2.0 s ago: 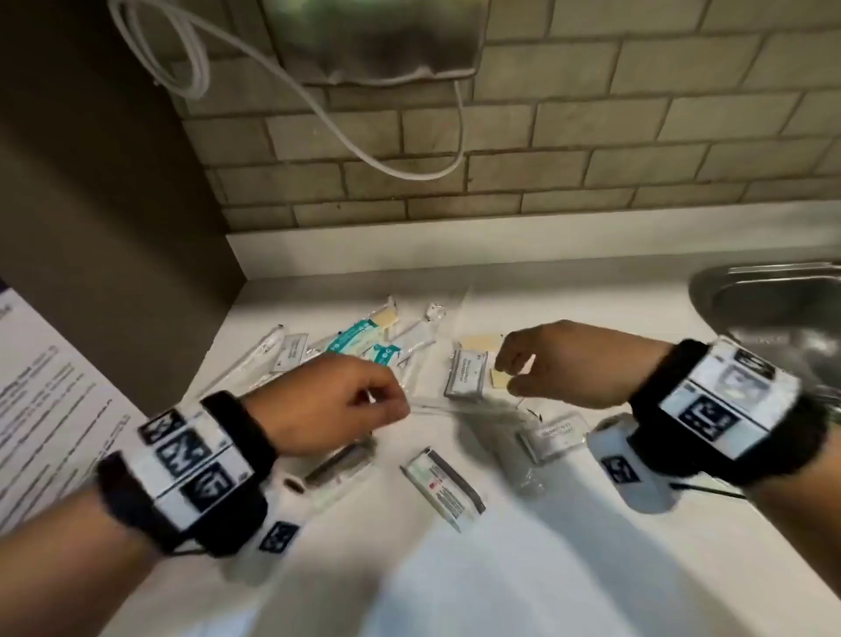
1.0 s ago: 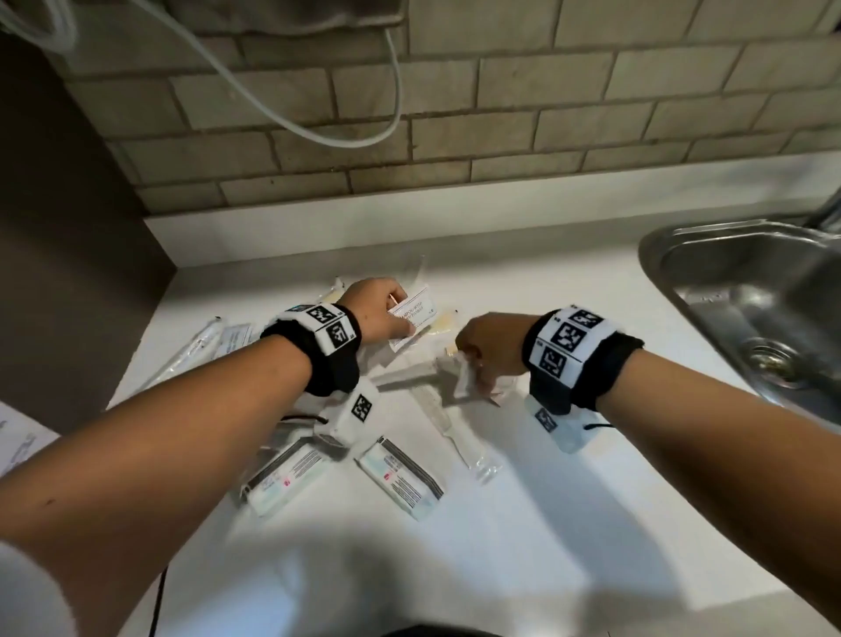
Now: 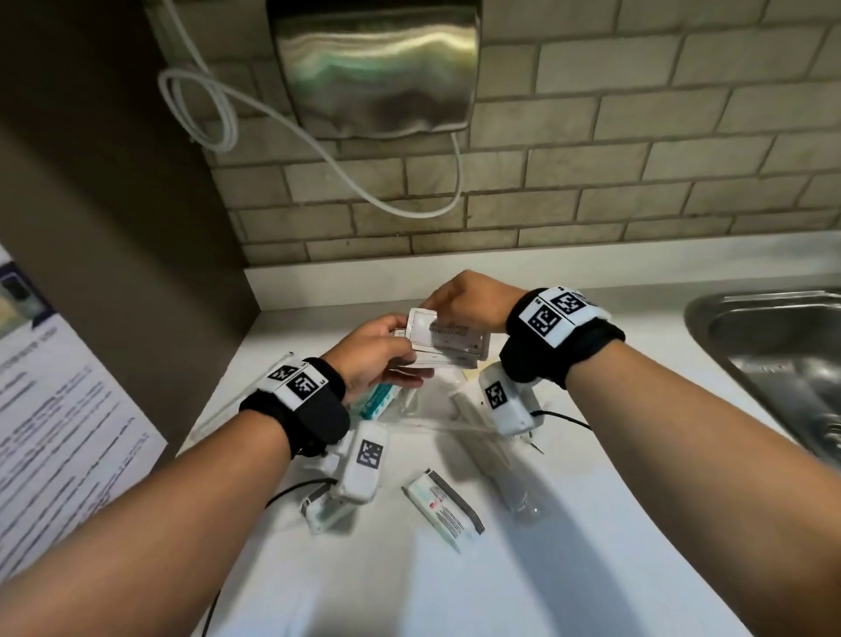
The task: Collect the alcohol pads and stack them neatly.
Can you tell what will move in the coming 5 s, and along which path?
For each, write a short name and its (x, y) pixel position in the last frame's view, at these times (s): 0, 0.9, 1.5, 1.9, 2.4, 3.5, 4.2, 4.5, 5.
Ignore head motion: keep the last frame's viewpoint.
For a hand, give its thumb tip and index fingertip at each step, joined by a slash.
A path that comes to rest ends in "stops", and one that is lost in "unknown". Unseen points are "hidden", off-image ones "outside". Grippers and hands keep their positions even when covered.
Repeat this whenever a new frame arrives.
stack of white printed sachets: (436, 355) (238, 308) (238, 324) (241, 332) (267, 364) (290, 360) (265, 344) (257, 345) (268, 378)
white printed sachet: (299, 376) (299, 376) (297, 376) (295, 376) (323, 423) (318, 310) (294, 310) (291, 320) (274, 345)
white printed sachet: hidden (337, 458) (337, 458) (337, 458) (331, 459) (307, 351) hidden hidden hidden
left hand: (411, 357)/(428, 330) (209, 309)/(220, 292) (210, 324)/(220, 309) (213, 333)/(224, 317) (239, 366)/(254, 351) (273, 361)/(287, 343) (269, 328)/(275, 325) (259, 354)/(266, 326) (233, 373)/(266, 347)
right hand: (440, 316)/(419, 319) (347, 388)/(360, 374) (303, 407)/(306, 389) (315, 376)/(314, 376) (341, 453)/(348, 445) (301, 349)/(303, 326) (270, 331)/(289, 332) (270, 347)/(294, 328) (283, 347)/(273, 331)

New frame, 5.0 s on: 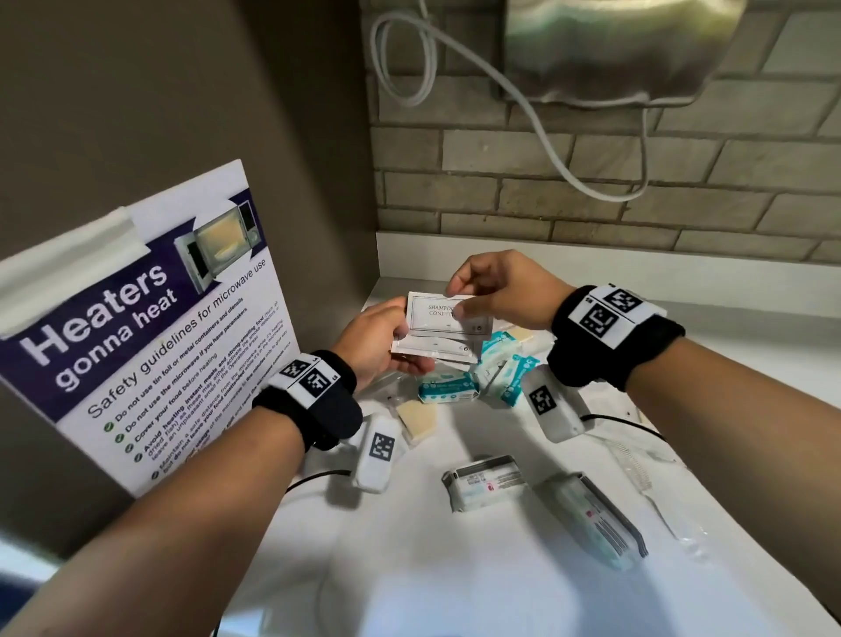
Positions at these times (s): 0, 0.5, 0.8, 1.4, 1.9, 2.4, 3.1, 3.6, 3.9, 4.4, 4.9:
stack of white printed sachets: (436, 347) (380, 300) (388, 305) (405, 312) (445, 309) (467, 315) (459, 319) (529, 324) (665, 386) outside outside
white printed sachet: hidden hidden (547, 367) hidden hidden hidden (513, 322) hidden hidden hidden hidden
wrapped beige soap bar: (415, 418) (417, 416) (438, 419) (481, 423) (516, 427) stops
small white toothpaste sachet: hidden (385, 449) (409, 442) (450, 430) (491, 443) stops
left hand: (402, 335)/(438, 314) (365, 298)/(370, 278) (376, 303)/(382, 282) (393, 311)/(398, 292) (435, 305)/(438, 289) (455, 309)/(466, 278) (462, 318)/(476, 307) (519, 328)/(538, 304) (661, 393)/(662, 358) (840, 496)/(829, 462) outside/(817, 468)
right hand: (456, 317)/(450, 299) (416, 409)/(439, 396) (367, 473)/(383, 420) (488, 435)/(466, 417) (526, 346)/(519, 337) (548, 343)/(544, 335) (503, 346)/(506, 306) (532, 343)/(535, 284) (677, 423)/(678, 386) outside outside

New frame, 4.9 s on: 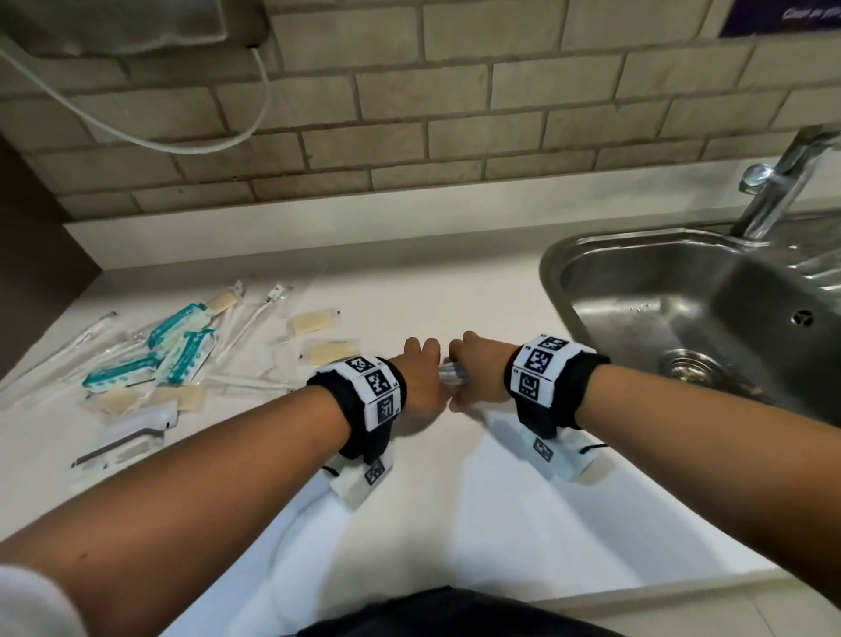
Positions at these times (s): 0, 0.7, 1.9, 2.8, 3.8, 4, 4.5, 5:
stack of white printed sachets: (451, 374) (441, 372) (432, 300) (433, 299) (435, 297) (434, 297) (426, 293) (435, 293)
wrapped beige soap bar: (328, 351) hidden hidden hidden hidden hidden hidden (308, 348)
left hand: (446, 391)/(431, 364) (428, 385)/(424, 373) (424, 298)/(410, 284) (422, 314)/(421, 297) (424, 314)/(423, 293) (423, 315)/(424, 294) (411, 289)/(414, 256) (220, 279)/(232, 275)
right hand: (454, 403)/(457, 371) (460, 388)/(456, 368) (444, 304)/(453, 296) (447, 312)/(448, 298) (447, 312)/(448, 300) (449, 311)/(450, 299) (444, 303)/(432, 267) (337, 361)/(336, 348)

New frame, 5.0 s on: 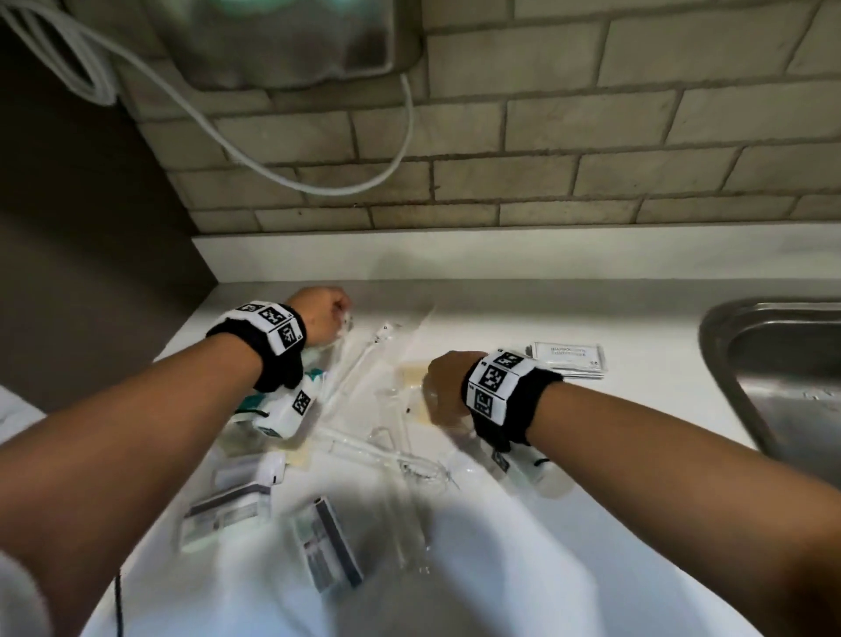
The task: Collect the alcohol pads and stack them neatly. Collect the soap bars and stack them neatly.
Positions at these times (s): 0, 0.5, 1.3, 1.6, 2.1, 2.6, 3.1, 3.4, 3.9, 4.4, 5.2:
wrapped beige soap bar: (332, 338) (328, 342) (222, 321) (178, 405) hidden hidden hidden hidden (206, 380) (289, 436) (567, 596)
wrapped beige soap bar: (413, 376) (420, 385) hidden hidden (263, 430) (286, 428) (300, 414) (305, 404) (258, 408) hidden hidden
wrapped beige soap bar: hidden (307, 452) (306, 438) (315, 434) hidden hidden hidden hidden hidden hidden hidden
wrapped beige soap bar: hidden hidden (221, 442) (221, 442) (213, 453) (210, 444) (244, 418) (241, 425) hidden hidden hidden
left hand: (335, 319)/(345, 312) (327, 337)/(324, 330) (233, 306)/(243, 298) (196, 387)/(195, 381) (193, 465)/(231, 423) (204, 459)/(204, 428) (241, 447)/(250, 423) (241, 452)/(238, 438) (224, 390)/(237, 373) (317, 451)/(317, 420) (570, 612)/(552, 555)
right hand: (448, 427)/(446, 409) (436, 401)/(439, 380) (305, 452)/(302, 413) (319, 472)/(303, 405) (293, 432)/(290, 399) (304, 441)/(311, 408) (317, 435)/(318, 399) (322, 416)/(327, 377) (272, 425)/(263, 383) (317, 472)/(323, 366) outside/(572, 569)

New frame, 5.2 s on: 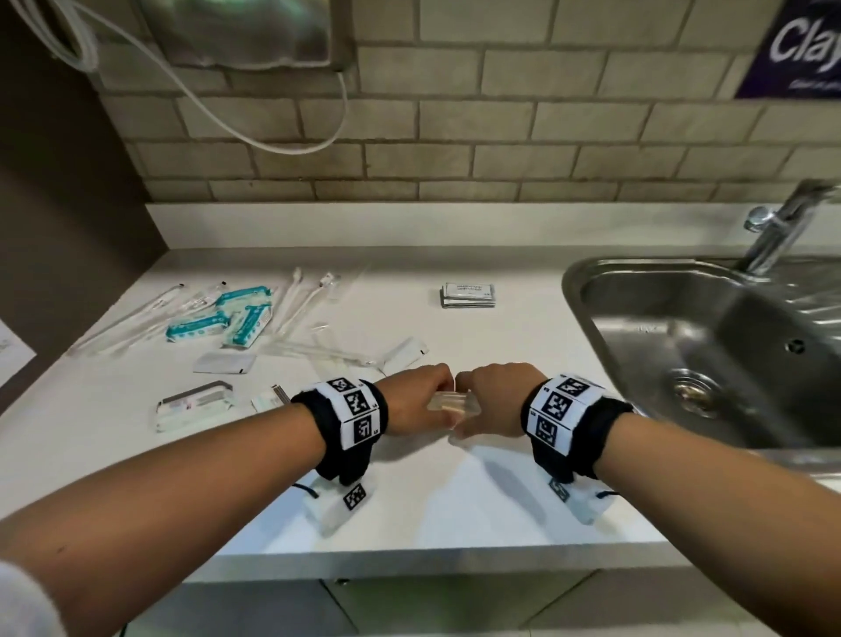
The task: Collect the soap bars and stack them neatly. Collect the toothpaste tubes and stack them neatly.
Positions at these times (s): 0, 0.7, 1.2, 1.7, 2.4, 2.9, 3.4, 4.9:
wrapped beige soap bar: (453, 403) (455, 401) (457, 398) (458, 371) (472, 318) (477, 318) (475, 319) hidden
small white toothpaste sachet: (403, 356) (403, 356) (403, 356) hidden hidden hidden hidden (288, 259)
toothbrush in clear wrapper: (322, 353) (322, 353) (322, 353) hidden hidden hidden hidden (217, 311)
left hand: (457, 419)/(448, 395) (445, 423)/(445, 391) (444, 416)/(441, 396) (442, 381)/(443, 329) (463, 318)/(446, 295) (462, 321)/(452, 315) (465, 314)/(438, 300) (231, 268)/(213, 282)
right hand: (453, 435)/(461, 401) (466, 427)/(463, 394) (464, 421)/(465, 392) (474, 387)/(468, 363) (494, 332)/(493, 309) (490, 324)/(489, 327) (479, 327)/(494, 321) (305, 282)/(314, 278)

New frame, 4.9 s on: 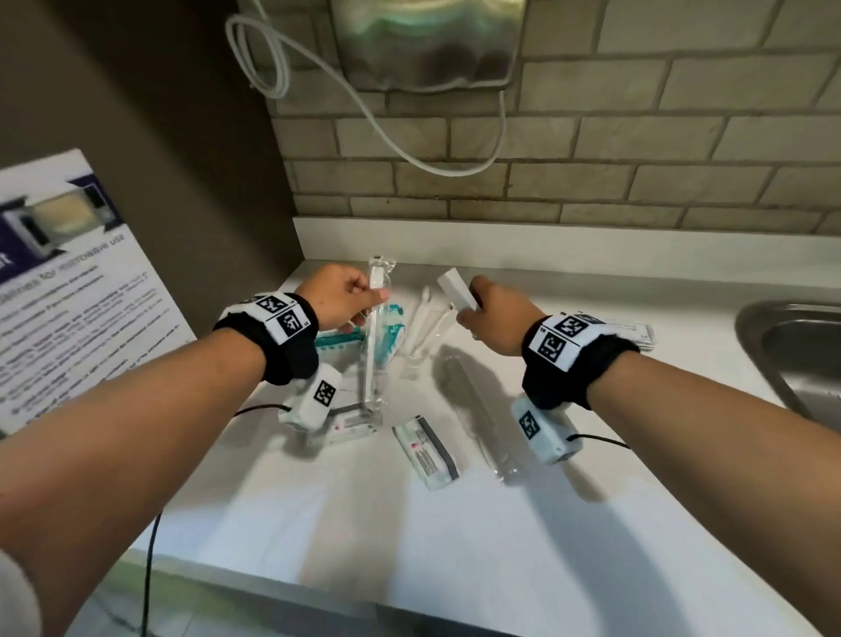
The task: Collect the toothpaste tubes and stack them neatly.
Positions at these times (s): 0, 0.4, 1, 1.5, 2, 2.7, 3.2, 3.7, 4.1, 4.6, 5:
small white toothpaste sachet: hidden hidden (350, 374) (341, 360) (323, 333) (309, 318) (306, 310) (309, 320) (290, 311) (295, 317) (261, 267)
small white toothpaste sachet: (457, 290) (382, 286) (376, 296) (352, 303) (370, 299) (349, 295) (354, 292) (342, 293) (336, 309) hidden hidden
toothbrush in clear wrapper: (374, 335) (353, 357) (401, 382) stops
left hand: (387, 291)/(370, 304) (351, 319)/(340, 334) (352, 383)/(350, 360) (336, 365)/(325, 377) (323, 322)/(325, 326) (313, 311)/(330, 306) (329, 315)/(328, 299) (310, 321)/(330, 310) (302, 318)/(320, 307) (321, 315)/(324, 311) (270, 272)/(280, 264)
right hand: (462, 313)/(472, 309) (400, 305)/(394, 295) (378, 319)/(382, 319) (358, 328)/(369, 322) (368, 334)/(379, 310) (338, 345)/(356, 322) (346, 340)/(358, 317) (357, 301)/(366, 306) (359, 330)/(369, 323) (321, 349)/(330, 313) (374, 330)/(381, 303)

